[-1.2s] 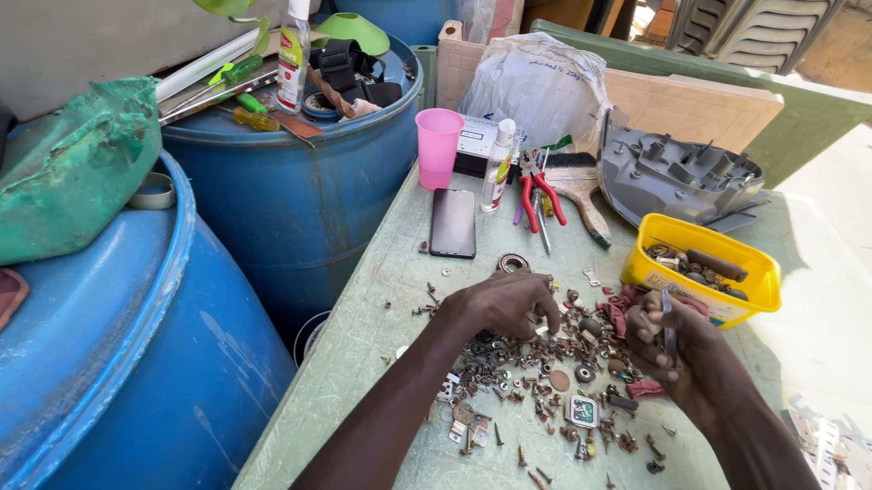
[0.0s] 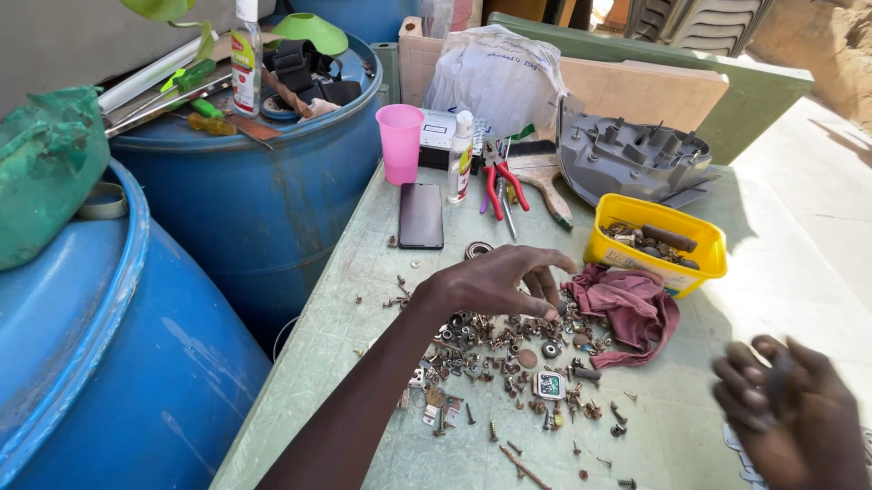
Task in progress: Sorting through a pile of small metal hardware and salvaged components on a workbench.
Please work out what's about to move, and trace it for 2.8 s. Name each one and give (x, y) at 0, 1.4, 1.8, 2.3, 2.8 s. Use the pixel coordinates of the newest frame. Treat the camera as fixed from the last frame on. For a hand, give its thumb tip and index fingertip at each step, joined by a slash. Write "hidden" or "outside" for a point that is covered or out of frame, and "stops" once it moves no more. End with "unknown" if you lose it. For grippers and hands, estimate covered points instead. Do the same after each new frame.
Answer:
pile of screws and small metal hardware: (497, 351) (498, 345) (498, 337) (475, 332) (480, 333)
left hand: (550, 320)/(578, 269) (521, 304)/(523, 307) (488, 280)/(519, 269) (463, 282)/(492, 271) (477, 280)/(499, 283)
right hand: (771, 338)/(762, 357) (610, 288)/(615, 293) (598, 306)/(588, 302) (524, 375)/(483, 334) (534, 382)/(502, 348)

